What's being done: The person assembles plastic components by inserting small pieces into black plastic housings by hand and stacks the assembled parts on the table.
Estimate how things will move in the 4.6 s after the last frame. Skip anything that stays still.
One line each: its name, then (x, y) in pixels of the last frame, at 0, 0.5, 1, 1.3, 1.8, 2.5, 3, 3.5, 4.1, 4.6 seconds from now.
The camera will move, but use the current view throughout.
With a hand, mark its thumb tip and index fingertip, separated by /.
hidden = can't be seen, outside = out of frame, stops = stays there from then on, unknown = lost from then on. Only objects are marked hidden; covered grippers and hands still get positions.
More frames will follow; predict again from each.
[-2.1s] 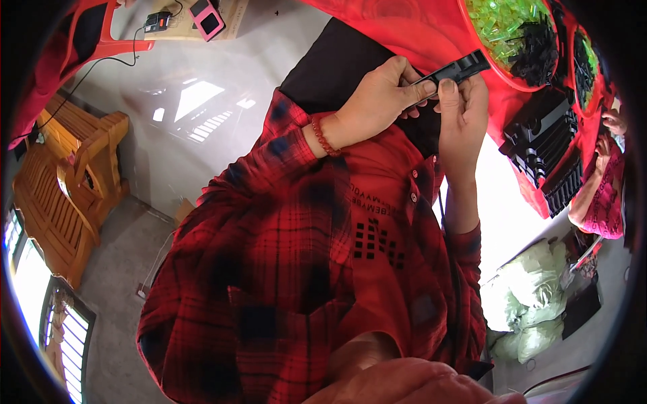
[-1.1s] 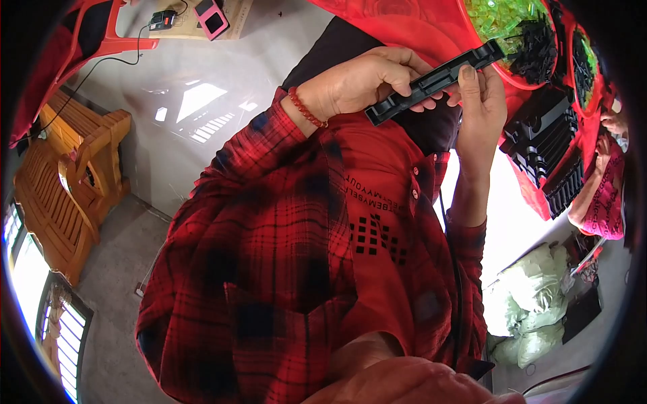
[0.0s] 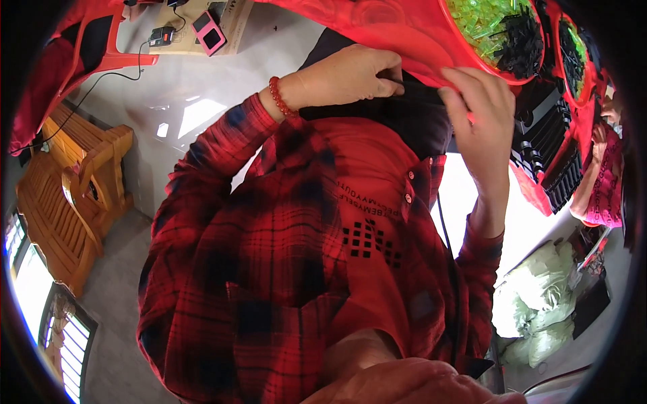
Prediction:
long black plastic housing: (412, 91) (421, 83) (426, 51) (420, 52) (431, 65) (440, 78) (440, 76) (436, 77) (386, 50) (403, 31)
left hand: (397, 90)/(394, 83) (411, 75)/(411, 47) (430, 69)/(421, 59) (418, 56)/(406, 61) (423, 70)/(416, 61) (436, 81)/(426, 90) (437, 82)/(429, 91) (427, 82)/(424, 79) (379, 53)/(377, 45) (398, 33)/(387, 25)
right hand: (457, 84)/(459, 70) (422, 92)/(421, 83) (424, 71)/(424, 62) (408, 78)/(414, 60) (480, 58)/(481, 34) (457, 67)/(498, 54) (463, 60)/(495, 51) (474, 62)/(488, 49) (493, 33)/(497, 27) (482, 12)/(493, 12)

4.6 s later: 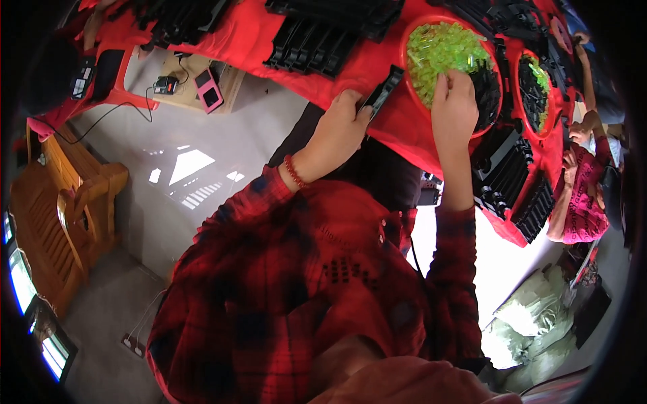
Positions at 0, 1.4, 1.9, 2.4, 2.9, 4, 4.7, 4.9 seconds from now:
long black plastic housing: (372, 104) (375, 134) (393, 119) (386, 121) (388, 121) (389, 121) (389, 125) (395, 141)
small translucent green vial: hidden hidden (425, 118) (407, 122) (403, 122) (402, 121) (412, 110) (409, 112)
left hand: (367, 108)/(360, 99) (378, 145)/(372, 126) (385, 130)/(392, 109) (375, 134)/(387, 97) (371, 135)/(382, 114) (372, 131)/(382, 124) (377, 142)/(379, 123) (383, 152)/(380, 128)
right hand: (441, 77)/(450, 74) (441, 75)/(450, 72) (435, 126)/(438, 115) (416, 128)/(414, 117) (406, 125)/(408, 119) (408, 125)/(405, 116) (416, 113)/(418, 109) (416, 115)/(415, 109)

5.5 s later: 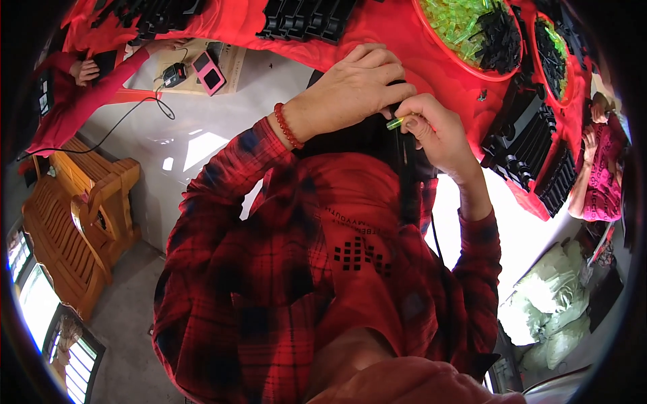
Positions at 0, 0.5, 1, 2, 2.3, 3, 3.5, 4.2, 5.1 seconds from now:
long black plastic housing: (405, 146) (413, 86) (413, 89) (420, 92) (423, 93) (424, 92) (424, 92) (412, 88) (404, 90)
small translucent green vial: (396, 123) (464, 89) (440, 95) (439, 97) (437, 96) (440, 93) (438, 92) (456, 84) (441, 101)
left hand: (389, 110)/(416, 90) (385, 93)/(376, 67) (390, 99)/(391, 73) (398, 98)/(419, 93) (398, 99)/(420, 93) unknown
right hand: (404, 117)/(398, 113) (474, 92)/(473, 84) (445, 96)/(447, 94) (446, 100)/(446, 96) (445, 100)/(443, 94) (444, 96)/(446, 91) (443, 95)/(444, 91) (460, 88)/(466, 80) (453, 104)/(449, 99)

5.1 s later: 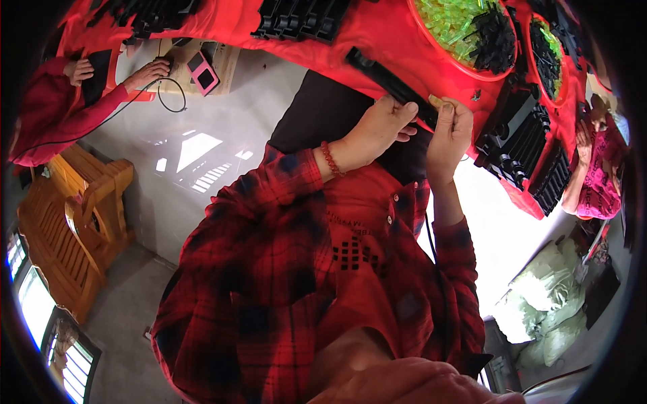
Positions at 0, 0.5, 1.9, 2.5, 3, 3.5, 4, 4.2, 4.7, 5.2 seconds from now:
long black plastic housing: (398, 90) (385, 98) (379, 97) (381, 92) (372, 85) (386, 87) (402, 113) (403, 117) (399, 105) (406, 103)
small translucent green vial: (436, 101) (422, 90) (398, 82) (396, 82) hidden hidden hidden hidden hidden hidden
left hand: (412, 103)/(412, 114) (377, 109)/(364, 110) (374, 101)/(359, 105) (374, 100)/(363, 105) (366, 97)/(347, 108) (368, 98)/(362, 108) (372, 93)/(402, 121) (381, 102)/(407, 127) (381, 102)/(393, 119) (387, 102)/(396, 121)
right hand: (448, 104)/(444, 99) (430, 93)/(430, 86) (404, 81)/(403, 73) (401, 84)/(398, 75) (458, 41)/(458, 34) (433, 57)/(446, 48) (438, 79)/(447, 62) (439, 85)/(446, 66) (400, 128)/(420, 98) (400, 126)/(419, 97)

